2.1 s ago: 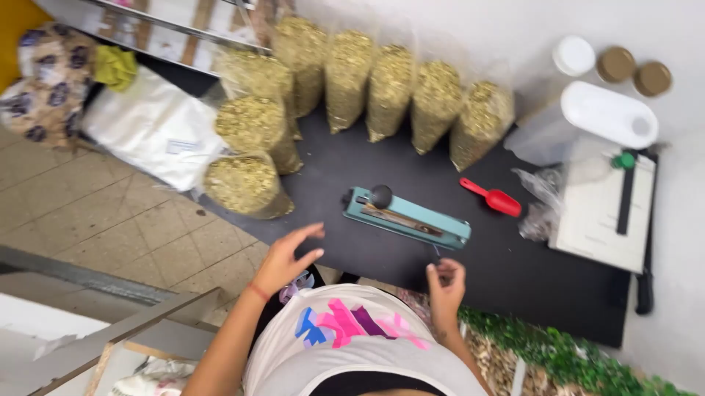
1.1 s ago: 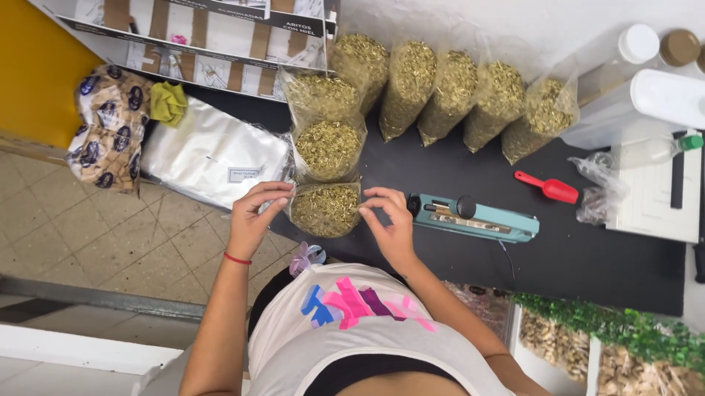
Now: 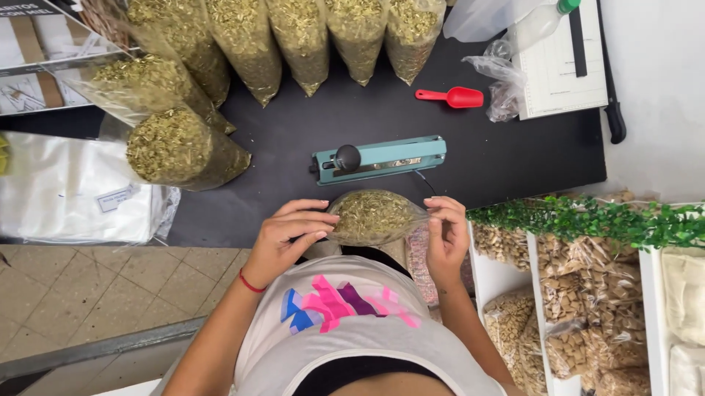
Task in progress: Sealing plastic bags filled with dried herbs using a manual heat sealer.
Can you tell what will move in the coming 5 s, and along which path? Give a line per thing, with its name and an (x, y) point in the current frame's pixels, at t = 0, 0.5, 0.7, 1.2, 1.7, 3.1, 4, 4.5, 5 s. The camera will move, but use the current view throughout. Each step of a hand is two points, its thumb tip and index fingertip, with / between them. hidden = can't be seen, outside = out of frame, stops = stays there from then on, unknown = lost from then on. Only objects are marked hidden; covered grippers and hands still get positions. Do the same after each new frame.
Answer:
clear plastic bag of dried herbs: (373, 217) (391, 213) (392, 212) (394, 216) (406, 213) (392, 217) (388, 217) (390, 215) (391, 211)
left hand: (327, 231)/(335, 231) (349, 221)/(354, 222) (345, 218)/(354, 217) (350, 222)/(357, 223) (432, 228)/(416, 201) (413, 223)/(408, 206) (357, 237)/(353, 215) (362, 226)/(360, 218) (352, 205)/(360, 207)
right hand: (434, 216)/(430, 222) (447, 204)/(443, 210) (448, 200)/(445, 206) (447, 204)/(439, 204) (449, 205)/(440, 206) (421, 215)/(423, 210) (423, 215)/(422, 209) (427, 207)/(425, 205) (431, 206)/(429, 204)

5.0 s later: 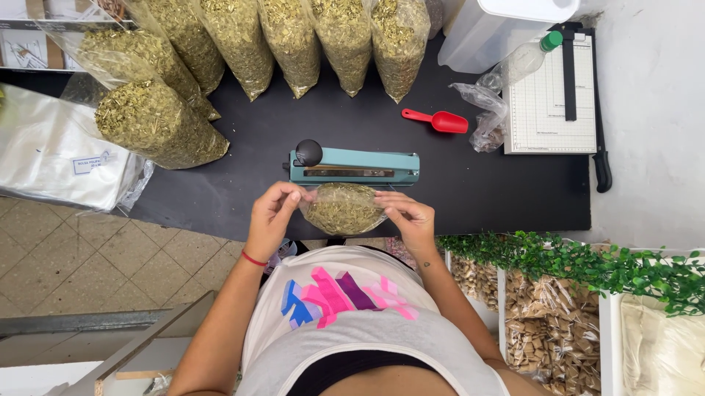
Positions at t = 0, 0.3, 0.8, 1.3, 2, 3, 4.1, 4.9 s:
clear plastic bag of dried herbs: (343, 208) (340, 205) (331, 204) (327, 203) (342, 210) (286, 222) (324, 213) (341, 218)
left hand: (299, 191)/(307, 195) (293, 179)/(301, 187) (282, 176)/(286, 181) (281, 184)/(279, 187) (359, 215)/(348, 196) (289, 190)/(286, 193) (325, 163)/(335, 155) (348, 160)/(360, 152)
right hand: (382, 207)/(381, 206) (378, 211)/(377, 206) (377, 204)/(373, 200) (376, 199)/(378, 196) (377, 204)/(382, 205) (309, 190)/(293, 198) (345, 187)/(337, 192) (381, 213)/(367, 219)

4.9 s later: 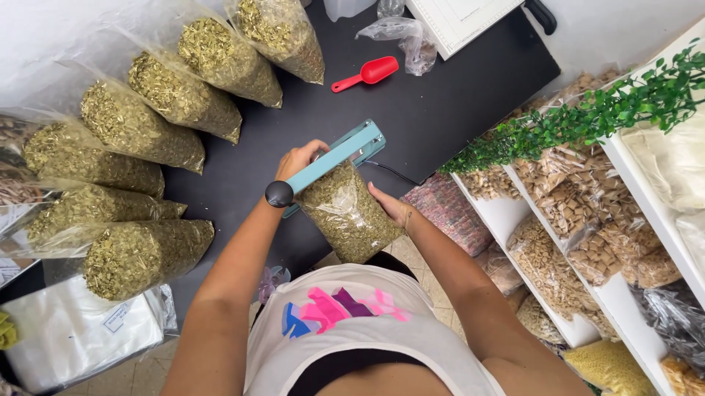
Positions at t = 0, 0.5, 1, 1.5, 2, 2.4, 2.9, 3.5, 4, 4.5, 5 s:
left hand: (320, 166)/(325, 152) (282, 195)/(284, 188) (284, 188)/(283, 175) (280, 190)/(283, 186) (312, 153)/(308, 146) (350, 141)/(350, 143) (338, 155)/(351, 150) (338, 156)/(340, 148) (351, 140)/(352, 142) (346, 138)/(339, 140) (329, 163)/(320, 162)

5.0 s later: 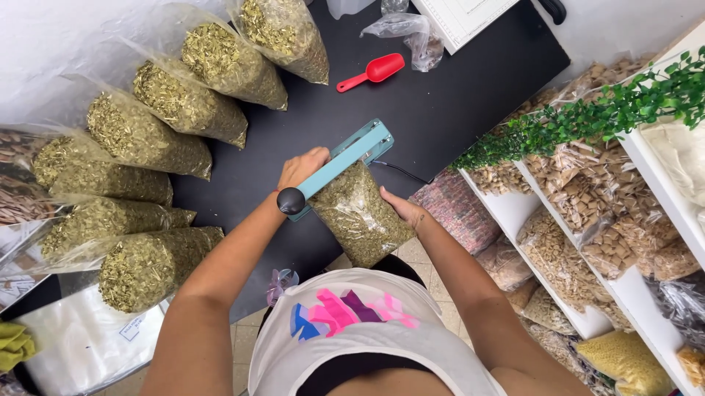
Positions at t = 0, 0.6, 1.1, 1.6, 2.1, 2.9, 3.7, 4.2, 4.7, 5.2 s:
teal heat sealer with black knob: (339, 165) (339, 165) (339, 165) (339, 165) (339, 165) (339, 165) (326, 171) stops
left hand: (332, 168)/(323, 167) (334, 170)/(323, 163) (346, 155)/(335, 136) (339, 147)/(338, 130) (318, 176)/(313, 144) (292, 191)/(286, 168) (290, 148)/(295, 158) (287, 163)/(283, 172) (281, 169)/(276, 179) (283, 170)/(277, 180)
right hand: (390, 185)/(383, 197) (391, 184)/(383, 197) (392, 185)/(385, 198) (393, 185)/(386, 199) (397, 181)/(388, 195) (398, 177)/(389, 191) (371, 181)/(359, 200) (400, 173)/(387, 189) (396, 175)/(386, 188) (400, 179)/(390, 193)

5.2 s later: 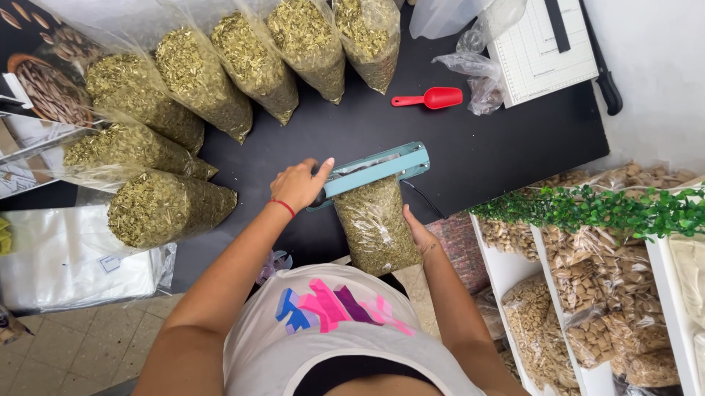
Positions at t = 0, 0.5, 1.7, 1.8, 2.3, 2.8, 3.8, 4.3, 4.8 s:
left hand: (330, 160)/(316, 167) (335, 158)/(319, 162) (317, 161)/(312, 171) (316, 161)/(312, 172) (315, 163)/(311, 174) (316, 162)/(313, 175) (318, 162)/(313, 168) (322, 161)/(319, 165) (338, 162)/(333, 163)

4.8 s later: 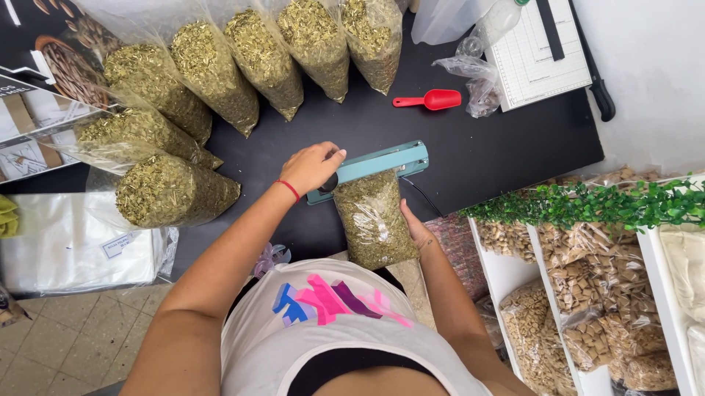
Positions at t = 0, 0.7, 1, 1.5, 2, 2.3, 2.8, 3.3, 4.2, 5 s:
left hand: (342, 152)/(337, 154) (340, 170)/(351, 157) (362, 168)/(373, 153) (394, 164)/(394, 156) (350, 176)/(359, 166) (319, 181)/(327, 170) (379, 166)/(384, 161) (395, 161)/(398, 159) (361, 173)/(364, 172) (341, 187)/(346, 177)
right hand: (415, 201)/(400, 208) (404, 198)/(407, 202) (411, 199)/(402, 207) (404, 212)/(391, 222) (409, 209)/(395, 221) (412, 204)/(397, 216) (409, 206)/(394, 217) (403, 207)/(390, 218) (400, 205)/(388, 214) (407, 201)/(392, 210)

